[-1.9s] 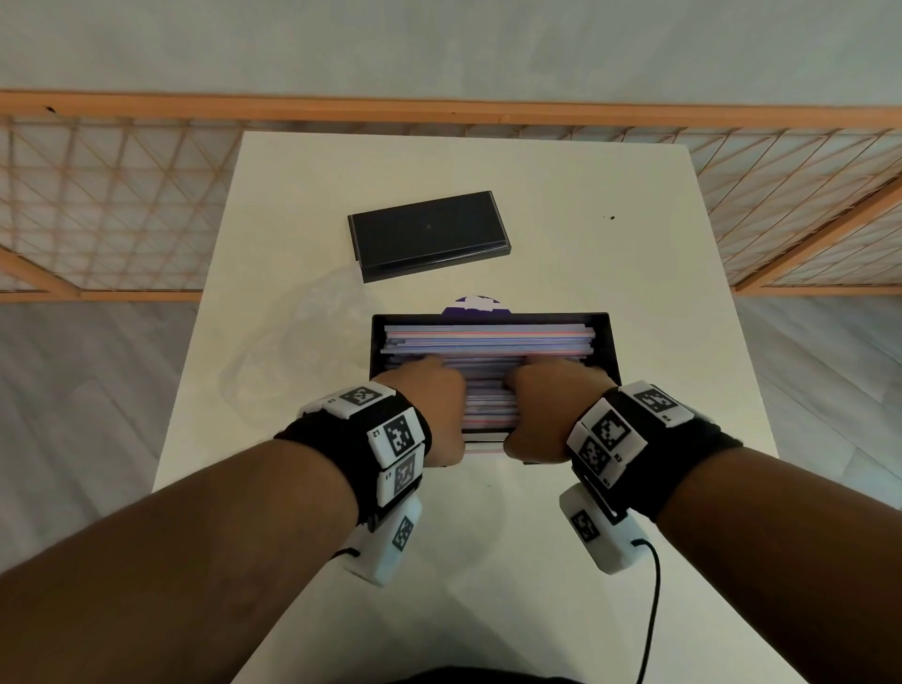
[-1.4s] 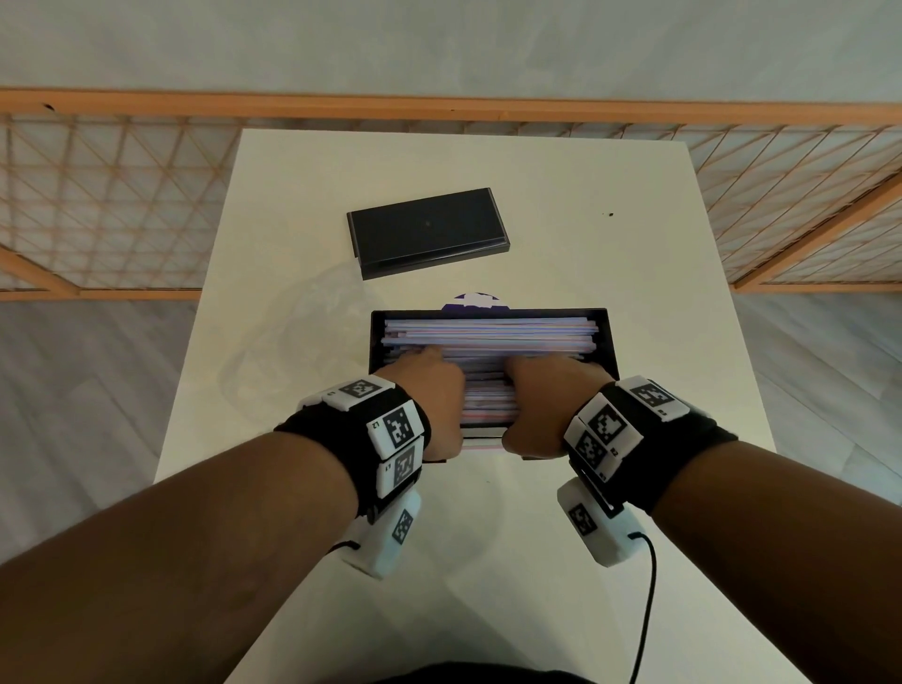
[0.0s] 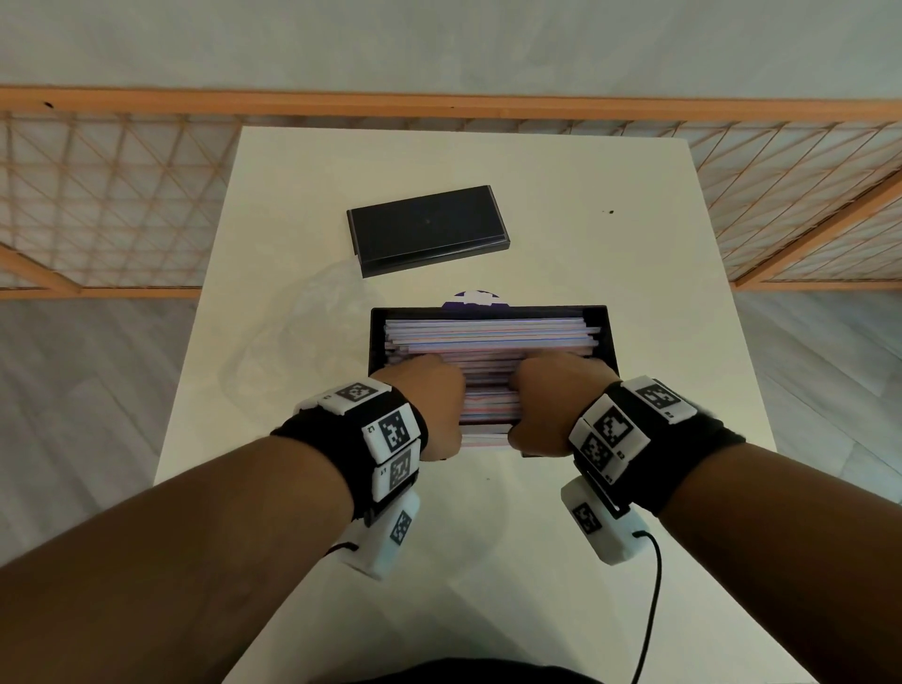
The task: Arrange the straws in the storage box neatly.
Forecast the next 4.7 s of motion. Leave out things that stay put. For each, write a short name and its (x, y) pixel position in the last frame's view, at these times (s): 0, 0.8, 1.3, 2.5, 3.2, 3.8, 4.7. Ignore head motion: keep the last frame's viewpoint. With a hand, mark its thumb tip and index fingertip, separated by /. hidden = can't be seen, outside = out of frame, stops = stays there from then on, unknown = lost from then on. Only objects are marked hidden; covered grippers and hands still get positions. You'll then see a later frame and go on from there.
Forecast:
left hand: (440, 428)/(437, 425) (446, 428)/(450, 398) (444, 432)/(444, 405) (447, 433)/(450, 385) (451, 437)/(448, 403) (440, 431)/(442, 424) (445, 441)/(438, 328)
right hand: (520, 425)/(531, 413) (513, 431)/(517, 407) (515, 430)/(521, 408) (510, 431)/(513, 396) (511, 434)/(512, 408) (529, 431)/(522, 427) (465, 442)/(502, 325)

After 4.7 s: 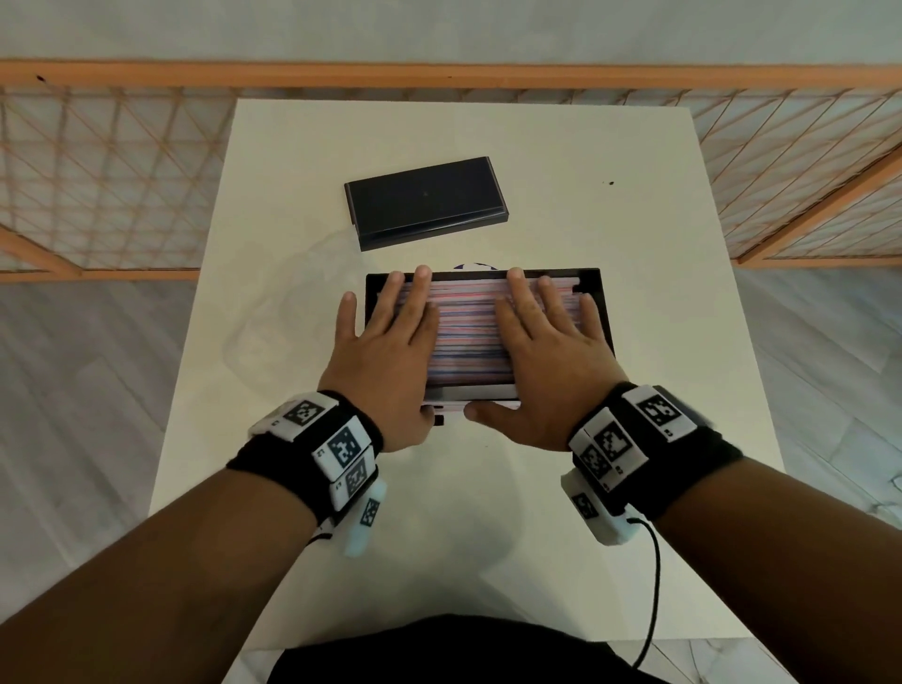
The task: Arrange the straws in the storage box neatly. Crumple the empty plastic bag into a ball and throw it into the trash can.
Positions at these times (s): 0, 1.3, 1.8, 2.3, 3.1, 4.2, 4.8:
small bunch of straws: hidden (479, 409) (479, 412) (488, 427) (486, 343) hidden hidden
right hand: (462, 405)/(498, 292) (542, 402)/(539, 421) (548, 408)/(550, 421) (574, 427)/(577, 424) (586, 354)/(572, 357) (447, 383)/(476, 306) (610, 311)/(605, 351)

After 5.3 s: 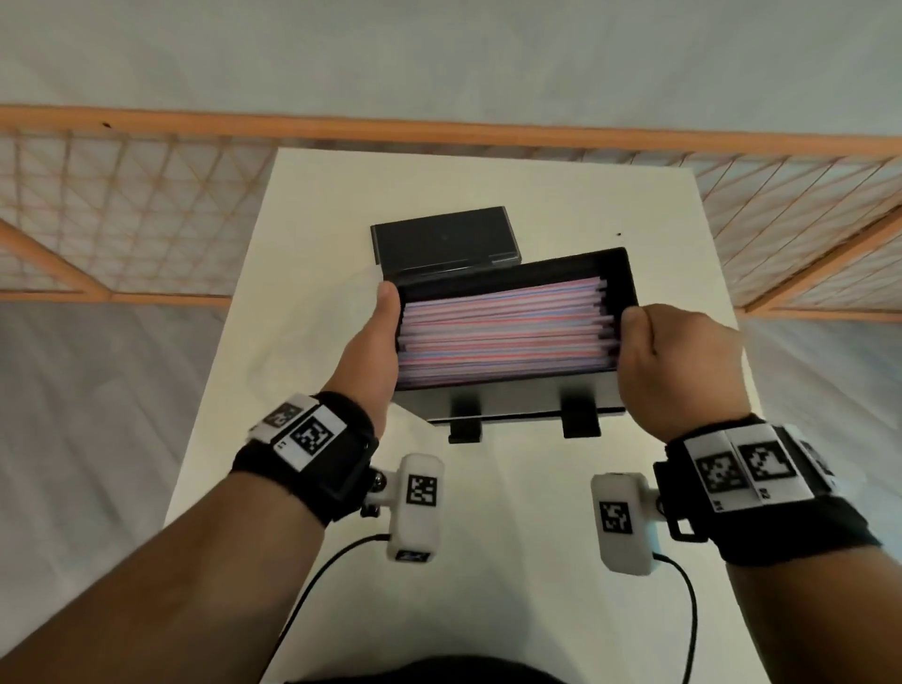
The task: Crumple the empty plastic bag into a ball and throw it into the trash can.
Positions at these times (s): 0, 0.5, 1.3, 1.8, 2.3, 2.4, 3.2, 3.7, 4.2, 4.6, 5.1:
black storage box: (510, 338) (496, 373) stops
pile of pink and blue straws: (503, 334) (493, 368) stops
left hand: (397, 275)/(431, 305) (400, 314)/(415, 337) (462, 308)/(458, 347) (466, 309)/(460, 354) (475, 313)/(467, 364) (474, 302)/(472, 348) (339, 390)/(347, 397) (409, 463)/(410, 438) (420, 445)/(416, 443) (427, 430)/(406, 425) (434, 428)/(404, 422)
right hand: (641, 302)/(641, 354) (612, 365)/(603, 397) (515, 336)/(516, 345) (514, 327)/(512, 344) (513, 320)/(508, 330) (515, 318)/(508, 326) (541, 450)/(543, 458) (565, 471)/(565, 478) (558, 470)/(558, 477) (540, 438)/(566, 438) (504, 428)/(552, 428)

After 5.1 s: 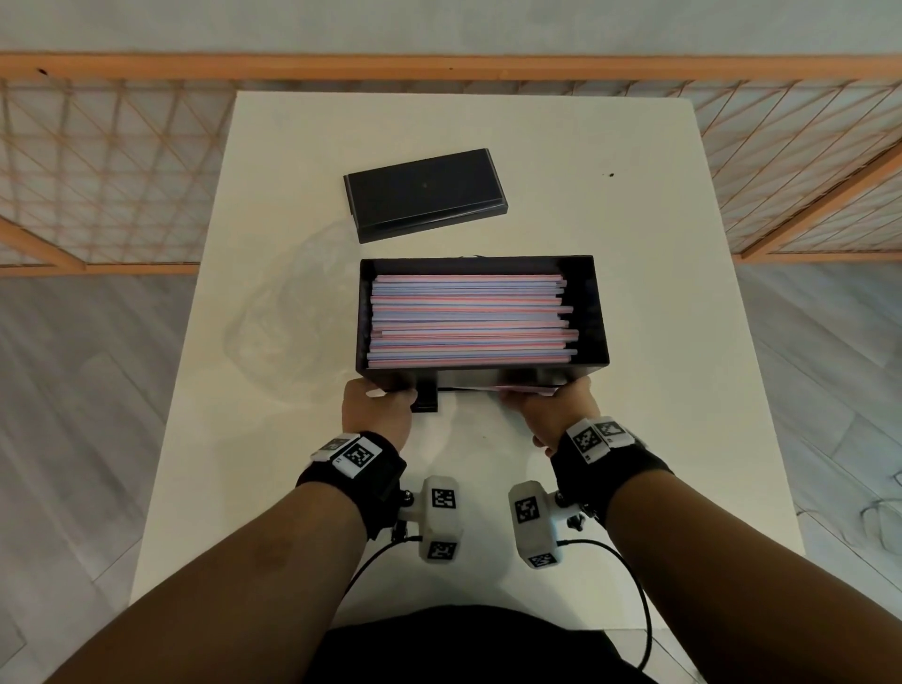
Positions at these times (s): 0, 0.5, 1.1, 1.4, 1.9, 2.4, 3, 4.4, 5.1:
pink striped straw: (490, 389) (484, 388) (481, 388) (481, 387) (477, 396) (512, 405) (490, 328) hidden hidden
left hand: (420, 387)/(390, 383) (421, 388)/(394, 379) (409, 392)/(395, 387) (411, 391)/(396, 386) (412, 393)/(402, 385) (402, 397)/(404, 405) (319, 322)/(327, 340) (404, 315)/(413, 314) (439, 254)/(452, 306)
right hand: (491, 384)/(541, 382) (540, 389)/(546, 396) (550, 406)/(540, 398) (554, 403)/(542, 391) (546, 382)/(547, 397) (607, 400)/(602, 410) (600, 313)/(595, 317) (506, 333)/(503, 345) (493, 297)/(492, 315)

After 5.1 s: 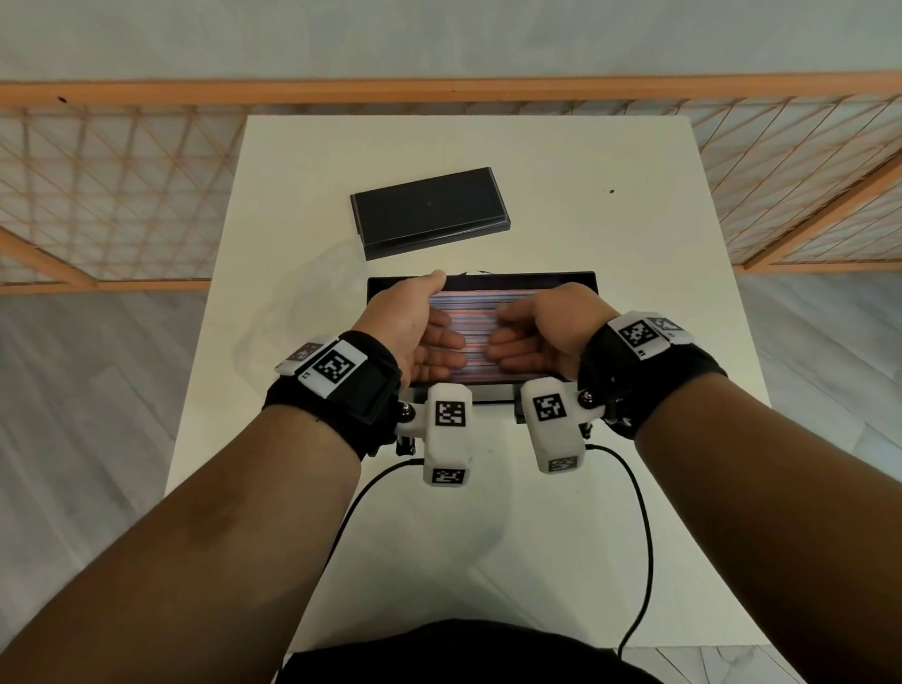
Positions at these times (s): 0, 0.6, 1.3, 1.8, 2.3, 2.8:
clear plastic bag: (297, 309) (297, 309) (297, 309) (299, 326) (347, 159) (472, 218)
left hand: (444, 271)/(457, 323) (435, 260)/(447, 297) (328, 221)/(331, 232) (351, 339)/(329, 364) (325, 182)/(326, 238) (482, 245)/(474, 223)
right hand: (497, 313)/(496, 330) (501, 299)/(492, 297) (520, 278)/(511, 289) (575, 245)/(573, 254) (517, 252)/(532, 149) (471, 246)/(511, 254)

